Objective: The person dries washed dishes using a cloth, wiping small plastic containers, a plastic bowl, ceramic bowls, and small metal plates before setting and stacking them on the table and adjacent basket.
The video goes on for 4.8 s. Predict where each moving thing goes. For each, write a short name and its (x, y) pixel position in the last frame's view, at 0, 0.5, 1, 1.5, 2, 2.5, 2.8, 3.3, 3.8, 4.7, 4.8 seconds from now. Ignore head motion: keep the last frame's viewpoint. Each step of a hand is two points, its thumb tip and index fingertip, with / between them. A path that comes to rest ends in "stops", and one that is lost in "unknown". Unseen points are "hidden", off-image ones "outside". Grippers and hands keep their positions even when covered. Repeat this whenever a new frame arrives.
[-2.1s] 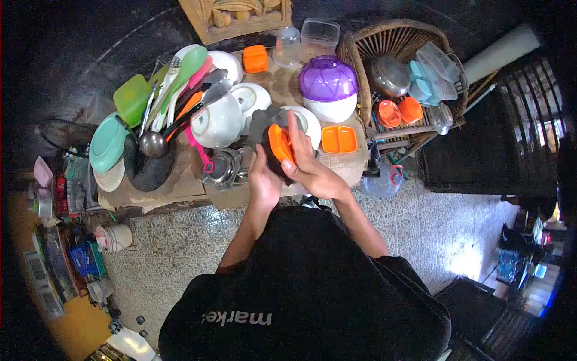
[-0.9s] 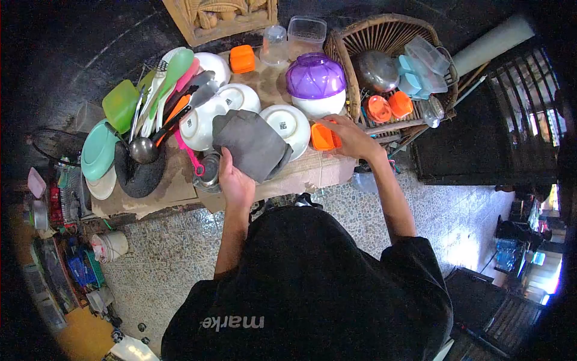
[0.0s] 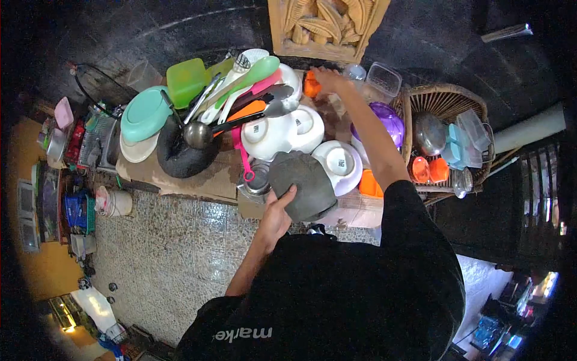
grey cloth: (302, 185) (299, 183) (307, 181) (307, 178) (316, 166) (314, 165) (322, 169) (321, 171) (317, 168) (326, 173) (325, 170)
orange divided plastic tray: (312, 84) (311, 82) (344, 119) (332, 180) (325, 196) (323, 201) (336, 185) (341, 172) (330, 204) (344, 185) (342, 186)
left hand: (293, 187)/(290, 173) (292, 186)/(288, 170) (280, 170)/(298, 164) (295, 169)/(316, 163) (302, 169)/(322, 169) (296, 172)/(317, 164) (301, 177)/(322, 169) (297, 180)/(323, 167) (286, 175)/(316, 166) (305, 179)/(327, 169) (306, 178)/(328, 169)
right hand: (317, 102)/(311, 68) (321, 94)/(309, 65) (333, 143)/(342, 89) (331, 205)/(343, 153) (331, 214)/(323, 173) (324, 223)/(327, 176) (330, 202)/(347, 160) (324, 185)/(359, 156) (323, 225)/(334, 178) (340, 185)/(361, 158) (339, 187)/(353, 160)

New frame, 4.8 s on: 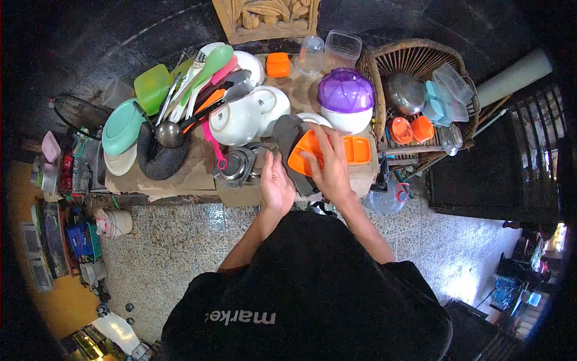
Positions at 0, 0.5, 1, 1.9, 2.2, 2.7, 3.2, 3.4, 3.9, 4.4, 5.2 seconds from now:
grey cloth: (288, 140) (288, 143) (286, 141) (309, 138) (322, 136) (287, 156) (282, 154) (285, 155) (287, 151) (316, 128) (347, 135)
orange divided plastic tray: (306, 153) (299, 159) (297, 176) (328, 145) (337, 154) (369, 148) (351, 147) (350, 145) (359, 150) stops
left hand: (268, 151)/(292, 139) (267, 149)/(294, 141) (258, 151)/(285, 142) (310, 165)/(311, 156) (322, 167)/(318, 144) (263, 147)/(277, 143) (265, 152)/(267, 142) (268, 150)/(273, 141) (276, 148)/(278, 135) (294, 88)/(304, 98) (287, 65)/(267, 43)
right hand: (304, 155)/(313, 124) (296, 161)/(308, 126) (297, 197)/(297, 136) (314, 170)/(330, 120) (337, 166)/(340, 127) (381, 163)/(369, 125) (342, 145)/(373, 132) (343, 137)/(372, 137) (347, 144)/(355, 137) (337, 114)/(326, 110) (366, 127)/(354, 117)

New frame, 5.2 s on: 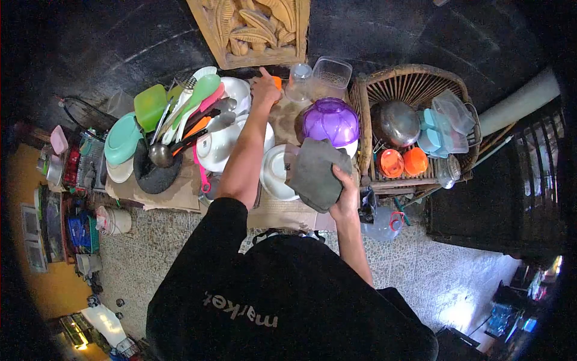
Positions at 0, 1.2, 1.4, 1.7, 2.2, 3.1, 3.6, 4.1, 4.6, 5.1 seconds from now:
grey cloth: (318, 173) (307, 162) (304, 160) (292, 176) (254, 199) (287, 161) (279, 160) (284, 166) (277, 209) (298, 185)
orange divided plastic tray: (275, 85) (284, 175) (281, 182) (261, 180) (242, 172) (253, 187) (244, 183) (252, 186) (251, 185) (265, 195)
left hand: (277, 92)/(259, 69) (295, 185)/(276, 147) (294, 193)/(269, 150) (277, 189)/(250, 153) (225, 181)/(242, 156) (253, 200)/(253, 160) (254, 200)/(255, 156) (274, 204)/(262, 167) (265, 198)/(254, 158) (273, 207)/(271, 167)
right hand: (337, 167)/(329, 154) (311, 167)/(296, 163) (313, 169)/(298, 162) (290, 192)/(282, 188) (267, 223)/(248, 200) (289, 179)/(282, 167) (282, 179)/(273, 173) (288, 171)/(277, 170) (294, 178)/(278, 177) (303, 180)/(295, 180)

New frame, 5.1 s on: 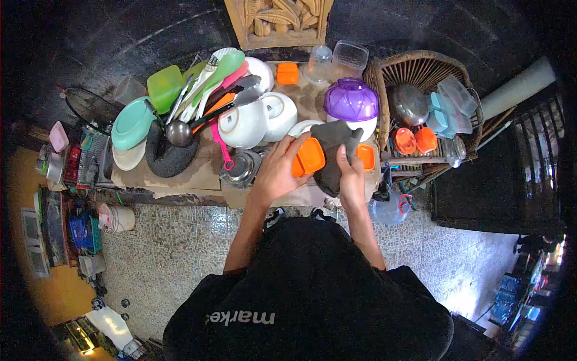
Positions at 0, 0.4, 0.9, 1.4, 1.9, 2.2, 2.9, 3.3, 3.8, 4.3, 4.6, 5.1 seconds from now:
grey cloth: (334, 152) (328, 151) (422, 187) (400, 184) (401, 171) (400, 169) (401, 166) (385, 123) (346, 141) (301, 154) (281, 138) (336, 136)
orange divided plastic tray: (308, 158) (297, 146) (367, 155) (368, 157) (364, 155) stops
orange divided plastic tray: (288, 74) (288, 74) (288, 74) (288, 74) (288, 74) (290, 67) (302, 67) (363, 143) (332, 169) (305, 121) (292, 109) (294, 127)
left hand: (309, 175)/(309, 133) (309, 160)/(291, 132) (361, 168)/(363, 136) (364, 170)/(367, 138) (313, 77)/(307, 76) (293, 73)/(281, 63) (296, 68)/(292, 58) (362, 139)/(354, 119) (319, 135)/(348, 136) (272, 116)/(320, 114) (277, 132)/(294, 112) (259, 117)/(285, 98)
right hand: (340, 146)/(329, 149) (333, 162)/(324, 162) (447, 192)/(439, 186) (422, 178)/(412, 173) (424, 166)/(416, 163) (423, 164)/(414, 160) (426, 161)/(417, 157) (388, 138)/(375, 129) (344, 174)/(335, 149) (304, 185)/(308, 153) (291, 174)/(295, 130) (336, 146)/(330, 163)

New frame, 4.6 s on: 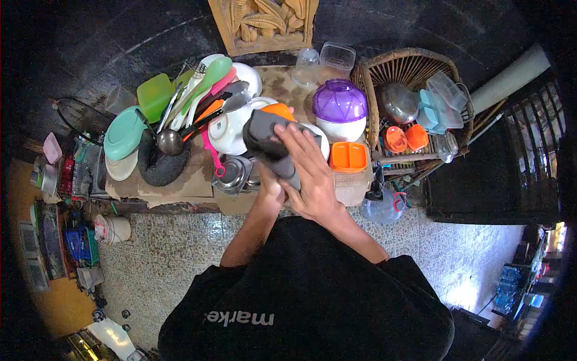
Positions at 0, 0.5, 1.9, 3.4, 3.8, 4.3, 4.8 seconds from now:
grey cloth: (269, 143) (324, 138) (384, 186) (390, 181) (376, 171) (305, 147) (306, 148)
orange divided plastic tray: (279, 114) (282, 131) (350, 145) (361, 157) (352, 153) stops
left hand: (265, 137)/(281, 116) (246, 123)/(272, 103) (359, 157)/(356, 126) (356, 175)/(369, 141) (361, 180)/(349, 156) (295, 141)/(283, 124) (318, 160)/(313, 151)
right hand: (281, 178)/(282, 134) (324, 148)/(319, 165) (411, 182)/(399, 175) (413, 170)/(401, 167) (397, 157)/(387, 146) (316, 128)/(320, 119) (366, 139)/(372, 133)

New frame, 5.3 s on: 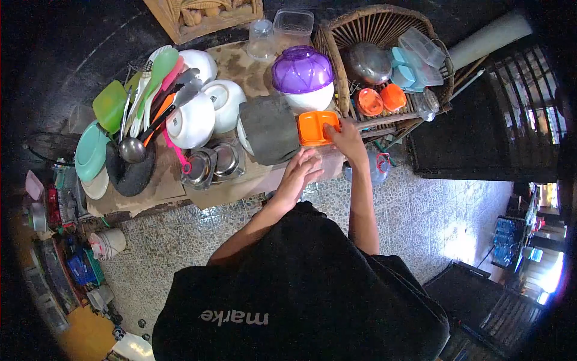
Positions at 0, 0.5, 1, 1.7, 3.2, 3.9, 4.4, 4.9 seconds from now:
orange divided plastic tray: (318, 128) (318, 127) (346, 148) (422, 127) (417, 98) (412, 98) stops
left hand: (310, 158)/(308, 145) (305, 150)/(307, 145) (318, 151)/(321, 144) (408, 126)/(403, 121) (414, 103)/(410, 101) (414, 105)/(412, 106) (419, 113)/(416, 113) (360, 161)/(359, 154)
right hand: (326, 125)/(331, 125) (324, 130)/(332, 116) (350, 149)/(353, 135) (432, 127)/(422, 120) (427, 98)/(423, 92) (422, 104)/(419, 99) (440, 106)/(437, 102) (394, 123)/(388, 121)

